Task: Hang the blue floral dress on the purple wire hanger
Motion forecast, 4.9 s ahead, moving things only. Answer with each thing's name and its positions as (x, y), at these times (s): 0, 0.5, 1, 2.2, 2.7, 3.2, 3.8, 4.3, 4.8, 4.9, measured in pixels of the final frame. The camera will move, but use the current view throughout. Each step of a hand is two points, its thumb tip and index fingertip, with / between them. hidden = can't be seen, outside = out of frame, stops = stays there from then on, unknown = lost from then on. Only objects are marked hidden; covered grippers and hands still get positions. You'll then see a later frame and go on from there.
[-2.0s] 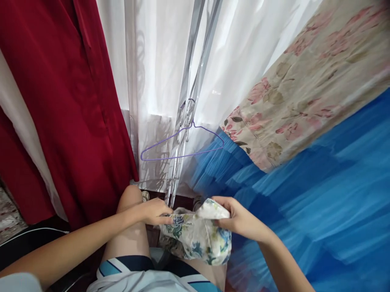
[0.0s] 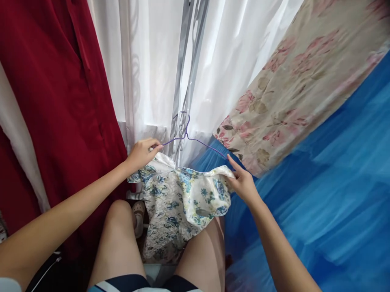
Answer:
blue floral dress: (177, 203) (188, 200) (175, 198) hidden hidden (152, 195) (158, 191) (164, 186) (161, 191) (160, 192)
purple wire hanger: (186, 150) (185, 149) (181, 147) hidden hidden (171, 150) stops
left hand: (160, 147)/(160, 148) (159, 146)/(159, 148) (145, 145)/(146, 146) unknown

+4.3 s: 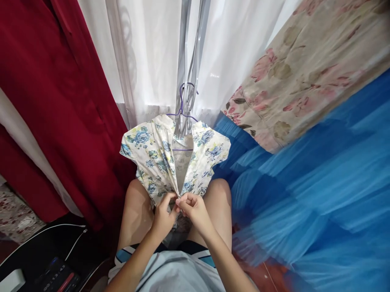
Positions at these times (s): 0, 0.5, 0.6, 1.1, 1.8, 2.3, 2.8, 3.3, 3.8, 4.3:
blue floral dress: (174, 166) (172, 171) (171, 171) (179, 176) (181, 168) (187, 218) (214, 232) (197, 224) (205, 183) (181, 180)
left hand: (176, 204)/(178, 199) (174, 207)/(174, 210) (176, 208)/(175, 211) (177, 140)/(180, 134) (127, 144)/(130, 149) (196, 185)/(199, 189) (196, 238)/(196, 242) (180, 206)/(177, 210) (184, 219)/(179, 211) (131, 159)/(134, 163)
right hand: (177, 199)/(180, 207) (182, 139)/(181, 144) (184, 129)/(183, 133) (187, 132)/(188, 139) (189, 166)/(193, 171) (190, 209)/(192, 212) (223, 202)/(237, 204) (212, 191)/(208, 193) (218, 118)/(215, 117) (204, 128)/(206, 133)

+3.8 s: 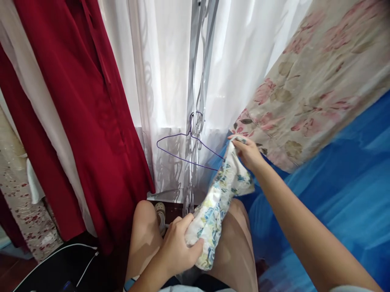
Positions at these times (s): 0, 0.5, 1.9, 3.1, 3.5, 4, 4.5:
blue floral dress: (218, 203) (194, 199) (196, 189) (190, 192) (199, 197) (188, 192) (193, 195)
purple wire hanger: (190, 149) (190, 149) (182, 131) (212, 140) (199, 150) stops
left hand: (199, 241)/(193, 233) (147, 177)/(149, 181) (164, 143)/(165, 143) (162, 161)/(168, 155) (173, 183)/(169, 173) (169, 204)/(166, 193) (172, 208)/(161, 197)
right hand: (226, 139)/(223, 138) (213, 149)/(215, 154) (243, 135)/(232, 143) (243, 169)/(251, 155) (248, 171)/(247, 150) (198, 212)/(196, 219) (203, 214)/(204, 227)

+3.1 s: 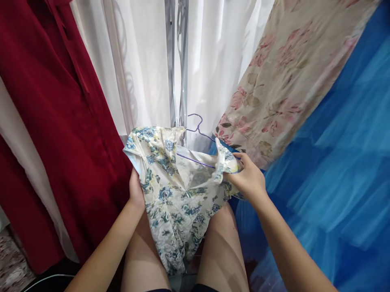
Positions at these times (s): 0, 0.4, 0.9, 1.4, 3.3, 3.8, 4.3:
blue floral dress: (177, 199) (186, 203) (176, 199) (180, 201) (193, 188) (186, 183) (185, 181)
purple wire hanger: (196, 144) (185, 155) stops
left hand: (146, 170)/(153, 163) (160, 191)/(156, 181) (157, 214)/(154, 203) (160, 218)/(148, 208) (171, 253)/(173, 250) (179, 246)/(178, 247) (189, 168)/(187, 165)
right hand: (224, 170)/(230, 156) (229, 172)/(225, 152) (187, 218)/(185, 225) (191, 220)/(194, 233) (197, 158)/(195, 166) (199, 156)/(196, 163) (186, 160)/(182, 167)

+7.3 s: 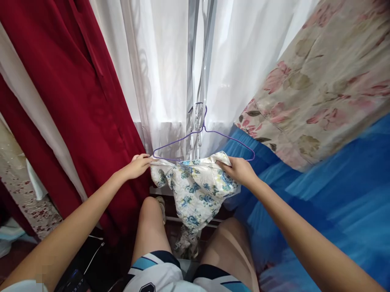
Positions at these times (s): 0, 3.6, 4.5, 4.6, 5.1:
blue floral dress: (195, 193) (176, 194) (174, 187) (177, 188) (182, 183)
right hand: (219, 164)/(227, 170) (189, 209)/(189, 205) (186, 205)/(187, 214) (190, 208)/(194, 219) (198, 181)/(195, 188)

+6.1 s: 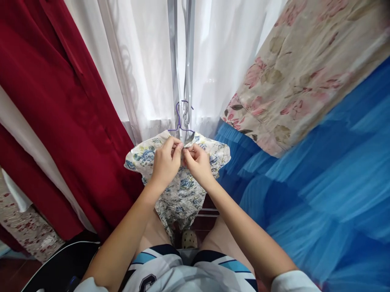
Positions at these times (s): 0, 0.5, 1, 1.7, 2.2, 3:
blue floral dress: (180, 182) (175, 175) (197, 194) (208, 229) (199, 185) (181, 155)
left hand: (183, 143)/(184, 146) (122, 147)/(123, 152) (187, 188)/(185, 193) (200, 220)/(204, 219) (161, 178)/(155, 180) (132, 138)/(138, 134)
right hand: (183, 149)/(185, 155) (189, 183)/(192, 187) (200, 203)/(201, 205) (209, 213)/(207, 211) (232, 151)/(232, 153) (206, 143)/(198, 144)

